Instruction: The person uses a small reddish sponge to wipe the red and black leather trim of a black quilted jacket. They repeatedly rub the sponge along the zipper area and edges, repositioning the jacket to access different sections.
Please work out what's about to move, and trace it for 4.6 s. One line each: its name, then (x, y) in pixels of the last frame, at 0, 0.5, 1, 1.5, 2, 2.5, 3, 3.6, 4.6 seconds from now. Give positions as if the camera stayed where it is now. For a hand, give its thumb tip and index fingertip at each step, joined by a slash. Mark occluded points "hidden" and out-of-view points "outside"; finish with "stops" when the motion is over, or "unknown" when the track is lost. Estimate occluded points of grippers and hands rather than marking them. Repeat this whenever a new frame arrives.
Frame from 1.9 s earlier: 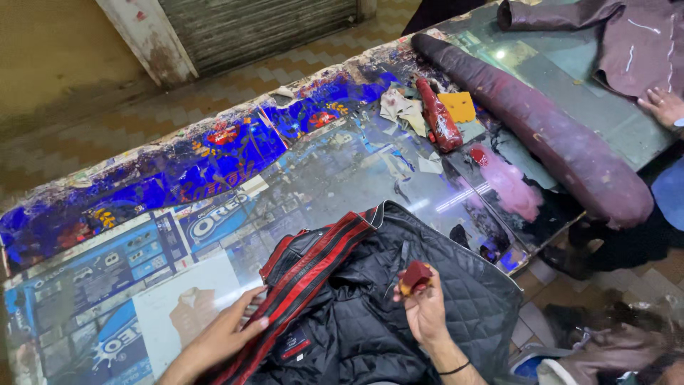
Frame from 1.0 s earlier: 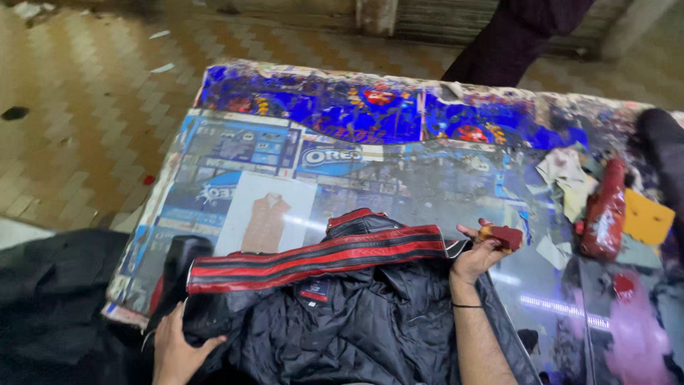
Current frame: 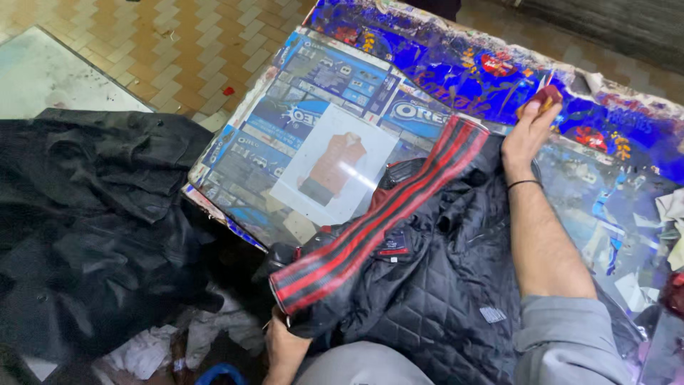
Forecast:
black quilted jacket with red leather trim: (422, 267) (426, 254) (436, 254) (437, 251) (430, 248) (418, 254) (411, 246) (414, 249) (424, 268)
small red-stained yellow sponge: (541, 102) (571, 155) (490, 299) (505, 331) (462, 293) (446, 300) (423, 302) (395, 271) (409, 280)
left hand: (315, 317)/(289, 295) (240, 325)/(253, 297) (389, 175)/(392, 164) (346, 185)/(347, 180) (276, 238)/(282, 228) (361, 197)/(364, 193) (378, 188)/(382, 192) (374, 181)/(388, 184) (430, 182)/(430, 194)
right hand: (543, 100)/(568, 92) (573, 162)/(567, 147) (505, 312)/(480, 284) (509, 343)/(505, 316) (455, 300)/(465, 281) (438, 309)/(447, 287) (421, 308)/(431, 293) (392, 279)/(406, 262) (405, 287)/(417, 272)

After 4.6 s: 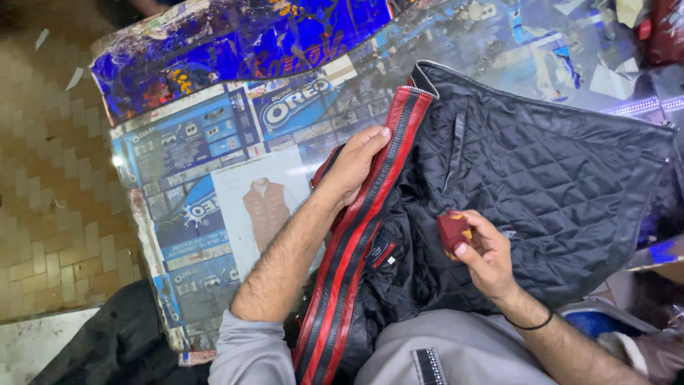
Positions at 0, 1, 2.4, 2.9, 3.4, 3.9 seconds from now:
black quilted jacket with red leather trim: (454, 203) (469, 199) (480, 190) (475, 192) (473, 194) (475, 206)
small red-stained yellow sponge: (455, 233) (514, 140) (494, 202) (487, 192) (487, 186) (482, 180)
left hand: (386, 132)/(398, 141) (404, 143)/(399, 131) (449, 165)/(458, 173) (450, 165)/(461, 170) (451, 167)/(461, 172) (454, 159)/(458, 170)
right hand: (458, 245)/(454, 217) (516, 151)/(523, 119) (490, 211)/(507, 186) (481, 195)/(491, 177) (483, 190)/(492, 172) (489, 180)/(480, 174)

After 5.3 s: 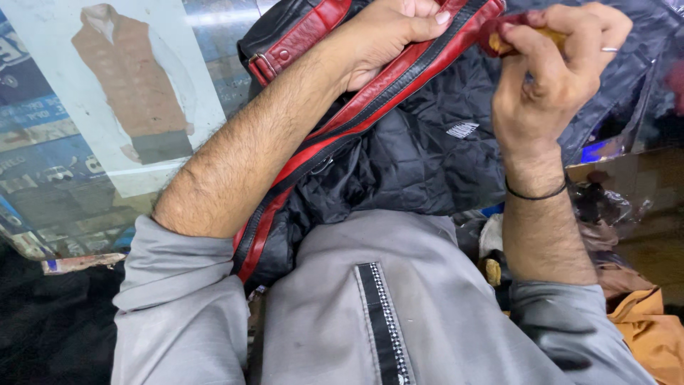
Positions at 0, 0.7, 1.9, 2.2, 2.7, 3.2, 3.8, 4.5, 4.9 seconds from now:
black quilted jacket with red leather trim: (438, 96) (442, 99) (446, 97) (446, 99) (451, 98) (446, 103) (449, 103) (411, 71) (396, 53)
small red-stained yellow sponge: (513, 35) (489, 49) (513, 54) (526, 48) (547, 72) (513, 53) (471, 95) (475, 72) (445, 144)
left hand: (447, 22)/(463, 23) (449, 26)/(462, 9) (453, 17)/(457, 33) (449, 18)/(460, 28) (447, 21)/(458, 37) (444, 18)/(451, 32) (441, 23)/(452, 39) (367, 32)/(373, 45) (317, 68)/(315, 45)
right hand: (513, 51)/(501, 37) (500, 63)/(486, 49) (505, 50)/(519, 33) (518, 52)/(533, 29) (536, 78)/(571, 52) (497, 61)/(544, 60) (468, 98)/(503, 100) (466, 89)/(499, 73) (454, 156)/(461, 124)

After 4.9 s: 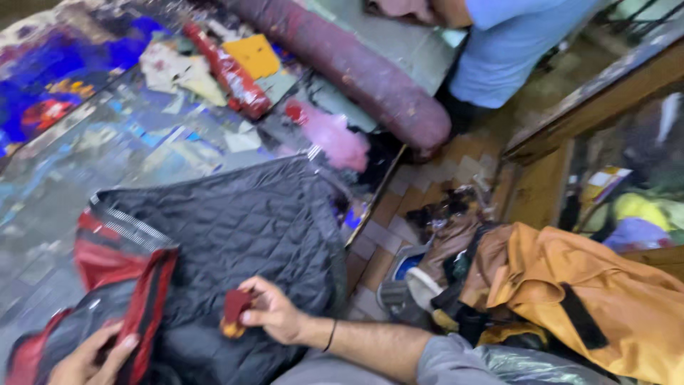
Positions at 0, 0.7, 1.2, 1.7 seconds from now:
black quilted jacket with red leather trim: (198, 273) (246, 268) (248, 277) (249, 278)
small red-stained yellow sponge: (236, 312) (257, 273) (249, 289) (261, 280)
left hand: (139, 331)/(134, 316) (182, 293)/(186, 293) (185, 285)/(208, 284) (199, 287)/(222, 287)
right hand: (245, 315)/(241, 291) (272, 271)/(252, 263) (265, 283)/(239, 278) (275, 273)/(246, 272)

